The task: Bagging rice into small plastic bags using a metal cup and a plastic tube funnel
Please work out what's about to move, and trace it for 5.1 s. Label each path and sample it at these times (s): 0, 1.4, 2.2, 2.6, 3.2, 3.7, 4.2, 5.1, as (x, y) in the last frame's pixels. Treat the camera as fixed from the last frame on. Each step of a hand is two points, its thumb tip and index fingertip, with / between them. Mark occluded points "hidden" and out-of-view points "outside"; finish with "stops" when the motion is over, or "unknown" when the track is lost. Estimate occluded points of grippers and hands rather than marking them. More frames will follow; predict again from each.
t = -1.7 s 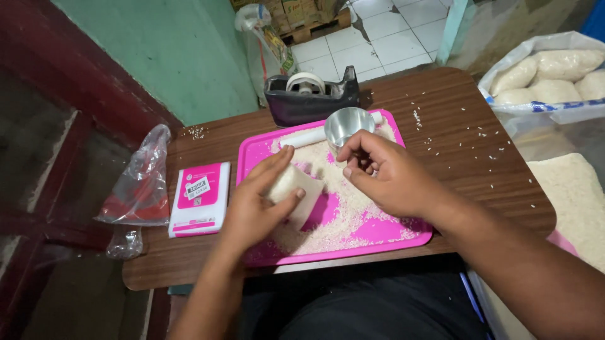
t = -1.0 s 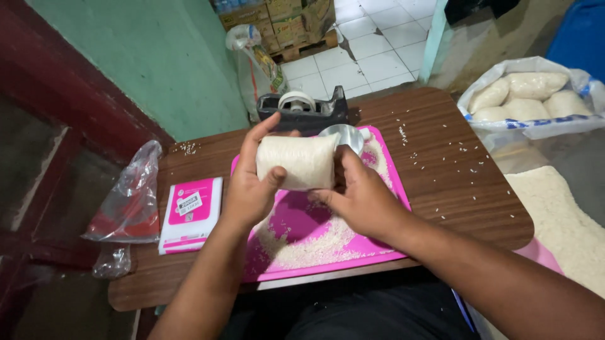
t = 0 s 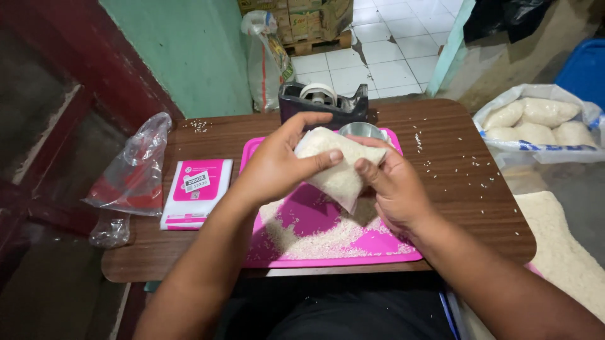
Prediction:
small plastic bag filled with rice: (340, 165) (382, 151) (551, 126) (560, 126) (567, 130) stops
metal cup: (361, 133) (361, 133) (361, 133) (361, 133) (361, 133) (340, 159) (342, 165) (358, 161)
left hand: (336, 161)/(330, 117) (323, 164)/(336, 125) (287, 140)/(287, 145) (287, 142)/(277, 153) (279, 137)/(279, 137) (284, 155)/(283, 149) (288, 159)/(285, 153) (295, 161)/(297, 152)
right hand: (356, 159)/(352, 139) (392, 150)/(400, 107) (542, 125)/(583, 104) (543, 146)/(588, 110) (524, 89)/(537, 69) (342, 167)/(332, 134) (342, 180)/(329, 144) (542, 239)/(552, 228)

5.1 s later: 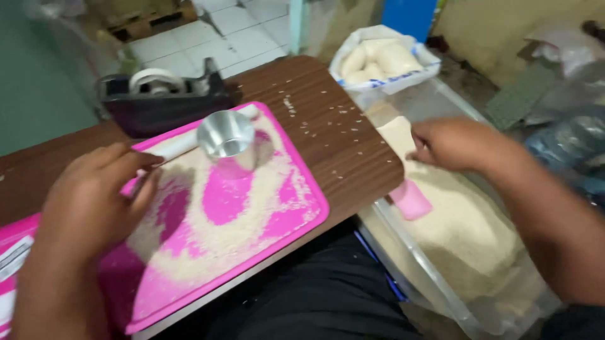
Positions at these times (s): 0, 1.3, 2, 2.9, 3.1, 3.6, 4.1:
pink plastic scoop: (409, 199) hidden (410, 140) (415, 120) (372, 122) (255, 117) (230, 128)
left hand: (156, 177)/(156, 165) (168, 183)/(170, 175) stops
right hand: (409, 157)/(413, 145) (384, 180)/(388, 165) (424, 171)/(426, 139) (429, 157)/(436, 120) (395, 164)/(395, 111) (300, 143)/(290, 91) (255, 101)/(231, 87)

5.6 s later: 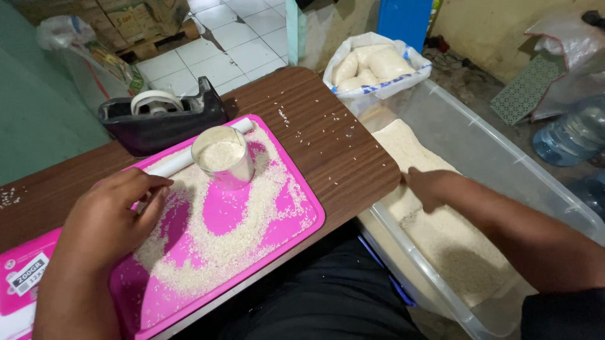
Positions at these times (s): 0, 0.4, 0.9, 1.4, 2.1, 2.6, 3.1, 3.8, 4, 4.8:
pink plastic scoop: hidden (403, 153) (406, 132) (329, 114) (223, 135) (227, 128) (258, 117) (262, 116) (248, 123) (319, 117)
left hand: (162, 196)/(167, 186) (162, 196)/(167, 186) (163, 197)/(168, 185) (165, 196)/(170, 186) (163, 194)/(164, 188) (160, 195)/(165, 186) (161, 194)/(166, 187) (175, 199)/(182, 166) (175, 201)/(184, 164) (170, 195)/(169, 194)
right hand: (434, 212)/(403, 174) (424, 182)/(425, 147) (428, 157)/(433, 127) (356, 143)/(354, 101) (260, 134)/(231, 99) (228, 103)/(226, 91) (293, 130)/(273, 85) (292, 130)/(276, 83) (280, 139)/(262, 92) (345, 152)/(348, 112)

